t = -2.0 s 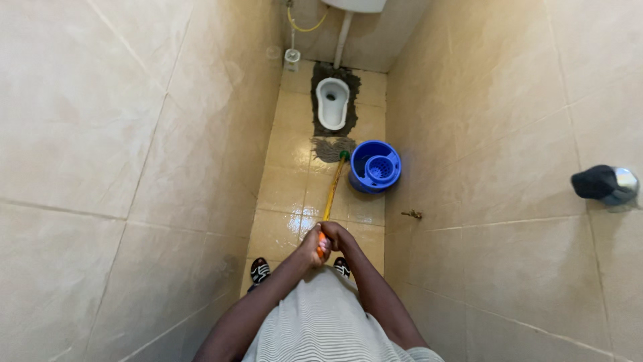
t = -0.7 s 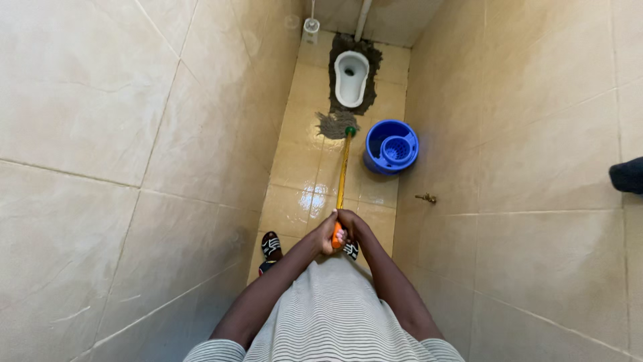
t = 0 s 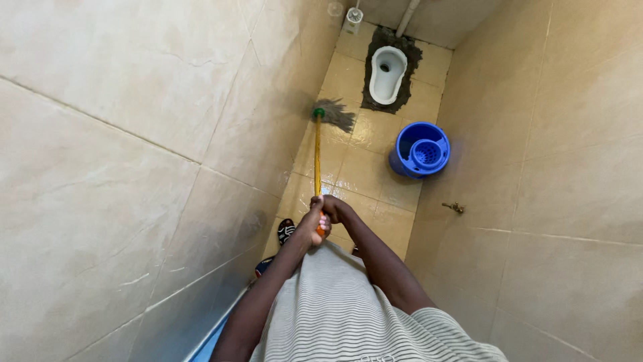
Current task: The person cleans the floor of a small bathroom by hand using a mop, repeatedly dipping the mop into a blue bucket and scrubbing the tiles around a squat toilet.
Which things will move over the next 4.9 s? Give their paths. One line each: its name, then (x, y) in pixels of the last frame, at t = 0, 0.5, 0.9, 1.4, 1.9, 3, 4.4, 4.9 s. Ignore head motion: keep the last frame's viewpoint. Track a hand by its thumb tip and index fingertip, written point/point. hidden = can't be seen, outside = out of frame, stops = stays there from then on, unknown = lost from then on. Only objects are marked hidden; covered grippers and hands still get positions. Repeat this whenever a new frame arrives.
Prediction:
yellow-handled string mop: (318, 159) (355, 169) (363, 174) (328, 164) (345, 167) (309, 178) (374, 196) (367, 219)
left hand: (319, 196)/(322, 213) (367, 209)/(363, 226) (345, 209)/(341, 223) (324, 204)/(324, 217) (359, 210)/(359, 225) (284, 235)/(283, 234) (410, 254)/(408, 258) (355, 229)/(354, 223)
right hand: (308, 202)/(311, 208) (348, 209)/(352, 215) (333, 207)/(334, 213) (311, 206)/(314, 211) (344, 209)/(350, 216) (370, 218)/(364, 220) (382, 214)/(383, 218) (347, 221)/(348, 225)

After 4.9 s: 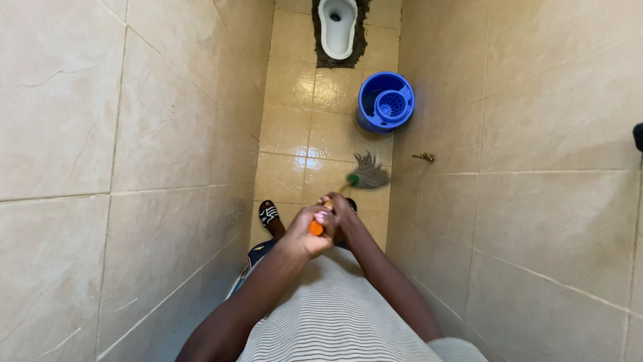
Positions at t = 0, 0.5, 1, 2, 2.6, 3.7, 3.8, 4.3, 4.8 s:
yellow-handled string mop: (342, 191) (295, 172) (363, 191) (333, 119) (283, 148) (302, 147) (312, 157) (379, 188) (351, 225)
left hand: (327, 207)/(324, 202) (330, 217)/(329, 223) (392, 232)/(386, 238) (322, 165)/(318, 165) (274, 208)/(268, 213) (323, 204)/(328, 205) (339, 208)/(344, 212) (423, 244)/(425, 255) (335, 249)/(334, 249)
right hand: (325, 194)/(326, 199) (299, 187)/(299, 191) (373, 219)/(368, 213) (341, 170)/(331, 168) (338, 176)/(332, 177) (329, 185)/(325, 193) (334, 177)/(321, 191) (390, 210)/(387, 213) (330, 228)/(330, 236)

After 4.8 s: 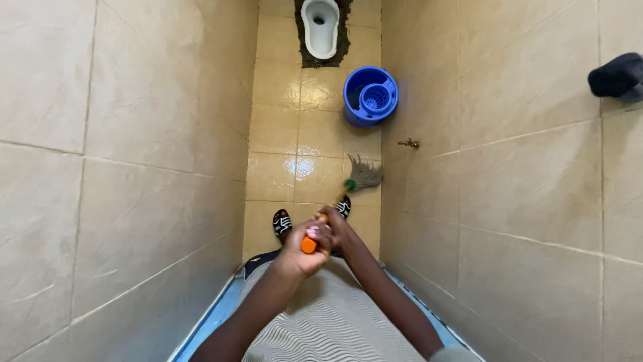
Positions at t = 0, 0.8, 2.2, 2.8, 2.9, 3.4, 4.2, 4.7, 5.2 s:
yellow-handled string mop: (337, 201) (286, 180) (293, 179) (347, 189) (357, 196) (314, 196) (275, 115) (283, 154) (340, 169)
left hand: (318, 218)/(317, 219) (345, 224)/(353, 199) (318, 265)/(308, 247) (382, 239)/(377, 258) (377, 239)/(373, 260) (303, 223)/(303, 208) (283, 155)/(273, 151) (321, 206)/(316, 199) (368, 218)/(368, 218)
right hand: (319, 210)/(319, 217) (298, 174)/(290, 169) (288, 192)/(285, 193) (356, 208)/(346, 206) (358, 212)/(348, 211) (310, 196)/(298, 202) (315, 185)/(300, 187) (307, 179)/(293, 189) (347, 189)/(345, 194)

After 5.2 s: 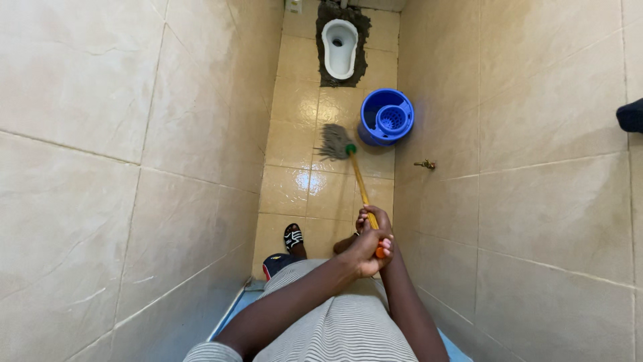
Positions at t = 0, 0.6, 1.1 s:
yellow-handled string mop: (361, 184) (326, 211) (302, 170)
left hand: (390, 233)/(390, 233) (291, 222)/(293, 223) (321, 205)/(317, 196)
right hand: (366, 204)/(364, 209) (302, 218)/(292, 225) (316, 193)/(304, 199)

